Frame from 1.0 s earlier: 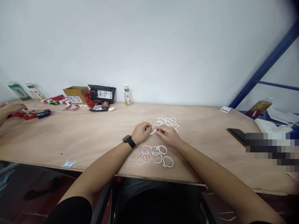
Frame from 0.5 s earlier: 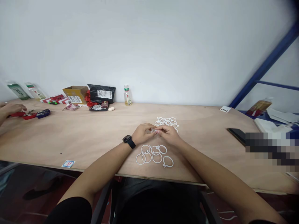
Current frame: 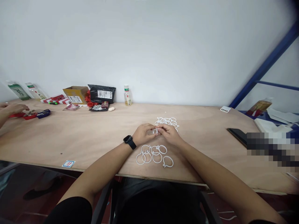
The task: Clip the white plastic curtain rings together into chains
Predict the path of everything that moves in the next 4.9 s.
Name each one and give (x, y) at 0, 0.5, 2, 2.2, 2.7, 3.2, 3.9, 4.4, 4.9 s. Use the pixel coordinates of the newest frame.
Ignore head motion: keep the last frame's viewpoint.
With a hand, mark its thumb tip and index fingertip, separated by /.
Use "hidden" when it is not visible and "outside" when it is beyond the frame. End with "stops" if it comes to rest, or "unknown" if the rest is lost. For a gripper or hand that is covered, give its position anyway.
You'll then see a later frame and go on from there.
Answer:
white plastic curtain ring: (156, 131) (163, 124) hidden hidden hidden hidden hidden hidden hidden
white plastic curtain ring: (163, 149) (163, 149) (156, 132) (156, 130) (156, 129) (156, 129) hidden hidden hidden
white plastic curtain ring: (156, 150) (156, 150) (153, 138) (151, 138) (151, 138) (151, 138) hidden hidden hidden
white plastic curtain ring: (157, 157) (157, 157) (157, 157) (157, 157) (157, 157) (157, 157) (155, 143) (153, 139) (153, 140)
white plastic curtain ring: (168, 162) (168, 162) (168, 162) (168, 162) (168, 162) (168, 162) (168, 161) (159, 147) (158, 132)
white plastic curtain ring: (147, 157) (147, 157) (147, 157) (147, 157) (147, 157) (147, 157) (147, 153) (147, 149) (147, 149)
left hand: (159, 134)/(160, 129) (158, 139)/(159, 131) (154, 136)/(156, 130) (152, 136)/(157, 129) (155, 129)/(155, 128) (156, 130)/(156, 131) (158, 151)/(160, 139) (156, 139)/(156, 135) (156, 131)/(157, 131)
right hand: (158, 128)/(154, 128) (164, 124)/(161, 123) (159, 129)/(155, 129) (159, 129)/(155, 128) (158, 131)/(154, 125) (156, 132)/(154, 127) (165, 159)/(164, 150) (159, 144)/(160, 145) (159, 129)/(157, 129)

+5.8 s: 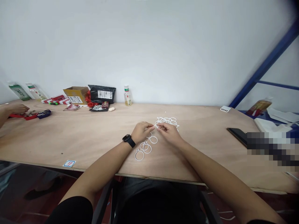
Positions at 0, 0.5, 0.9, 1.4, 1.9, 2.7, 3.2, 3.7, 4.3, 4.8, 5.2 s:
white plastic curtain ring: hidden (150, 131) (154, 131) (154, 132) (163, 127) hidden hidden hidden hidden hidden hidden
white plastic curtain ring: (153, 140) (153, 140) (153, 140) (153, 140) (154, 139) (157, 133) (157, 133) (161, 129) hidden hidden hidden
white plastic curtain ring: (144, 146) (144, 146) (144, 146) (144, 146) (144, 146) (144, 146) (144, 146) (144, 146) (147, 141) (155, 141) (156, 133)
white plastic curtain ring: (147, 149) (147, 149) (147, 149) (147, 149) (147, 149) (147, 149) (147, 149) (147, 149) (149, 144) (152, 143) (152, 143)
left hand: (154, 127)/(153, 127) (150, 128)/(150, 129) (156, 129)/(157, 129) (157, 130)/(156, 129) (151, 137)/(151, 137) (156, 132)/(156, 131) (155, 132)/(154, 133) (154, 133)/(153, 132) (151, 144)/(148, 140) (154, 138)/(149, 139) (154, 130)/(154, 131)
right hand: (159, 128)/(156, 125) (157, 130)/(155, 126) (156, 128)/(155, 128) (156, 128)/(156, 130) (160, 128)/(158, 127) (157, 131)/(155, 132) (156, 130)/(156, 132) (158, 128)/(156, 128) (150, 141)/(151, 141) (157, 138)/(157, 139) (158, 130)/(156, 130)

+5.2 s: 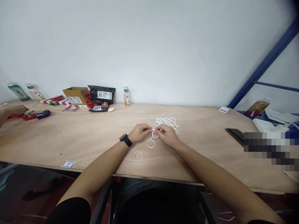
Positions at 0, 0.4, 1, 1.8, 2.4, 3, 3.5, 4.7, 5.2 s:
white plastic curtain ring: (155, 134) (156, 133) (158, 134) (164, 126) hidden hidden hidden hidden hidden
white plastic curtain ring: (151, 144) (151, 144) (151, 144) (150, 143) (154, 134) (156, 132) (159, 130) hidden hidden
white plastic curtain ring: (139, 156) (139, 156) (139, 156) (139, 156) (139, 156) (139, 156) (139, 156) (155, 132) (155, 134)
left hand: (153, 130)/(153, 131) (155, 131)/(153, 132) (156, 133)/(154, 134) (151, 141)/(148, 140) (154, 132)/(155, 133) (154, 130)/(155, 130) (149, 124)/(150, 122) (155, 132)/(156, 132) (155, 131)/(156, 131)
right hand: (157, 130)/(155, 131) (156, 130)/(154, 131) (156, 130)/(155, 133) (161, 127)/(160, 124) (156, 131)/(154, 132) (156, 129)/(154, 129) (155, 132)/(153, 130) (158, 127)/(157, 124) (156, 129)/(155, 130)

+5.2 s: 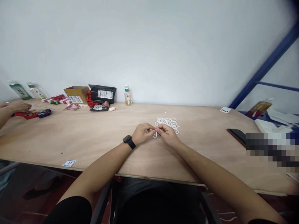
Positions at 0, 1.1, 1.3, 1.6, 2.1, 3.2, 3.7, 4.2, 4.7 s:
pile of white curtain rings: (167, 124) (165, 128) (160, 131) (156, 140) (157, 141) (157, 146) stops
left hand: (156, 130)/(156, 131) (161, 146)/(155, 124) (160, 143)/(155, 123) (155, 131)/(152, 122) (156, 133)/(156, 128) (151, 129)/(150, 131) (151, 128)/(151, 130) (152, 124)/(153, 123) (148, 125)/(150, 124)
right hand: (157, 129)/(155, 130) (162, 121)/(161, 118) (156, 126)/(154, 122) (151, 132)/(148, 128) (155, 124)/(152, 123) (157, 128)/(155, 127) (156, 129)/(158, 130) (156, 124)/(156, 126) (153, 127)/(152, 128)

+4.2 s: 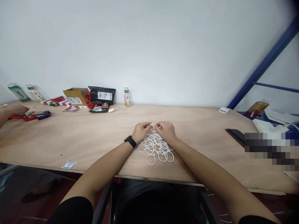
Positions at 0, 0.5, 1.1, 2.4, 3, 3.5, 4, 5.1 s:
white plastic curtain ring: (153, 128) (151, 127) (164, 122) (170, 124) stops
white plastic curtain ring: hidden hidden hidden (155, 129) (152, 130) (168, 124) stops
white plastic curtain ring: hidden hidden hidden hidden hidden (158, 131) (155, 130) (164, 122)
right hand: (156, 125)/(156, 127) (153, 128)/(152, 129) (165, 123)/(164, 124) (159, 128)/(158, 129) (154, 131)/(152, 132) (168, 125)/(165, 124) (159, 129)/(157, 130) (164, 124)/(163, 125)

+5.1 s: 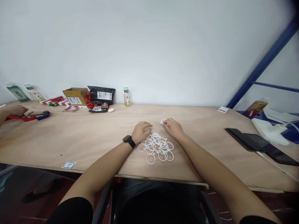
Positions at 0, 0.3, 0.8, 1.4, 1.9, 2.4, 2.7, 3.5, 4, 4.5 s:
white plastic curtain ring: hidden (157, 135) (155, 132) (157, 131) (162, 120) (164, 122) stops
left hand: (150, 130)/(154, 126) (151, 135)/(155, 136) (153, 132)/(155, 132) (155, 131)/(157, 132) (147, 131)/(150, 129) (146, 128)/(148, 129) (148, 126)/(149, 125) (154, 130)/(155, 129) stops
right hand: (164, 124)/(163, 124) (163, 132)/(158, 132) (158, 132)/(156, 133) (160, 131)/(157, 131) (166, 124)/(163, 121) (158, 131)/(154, 128) (153, 134)/(149, 128) (155, 131)/(155, 133) stops

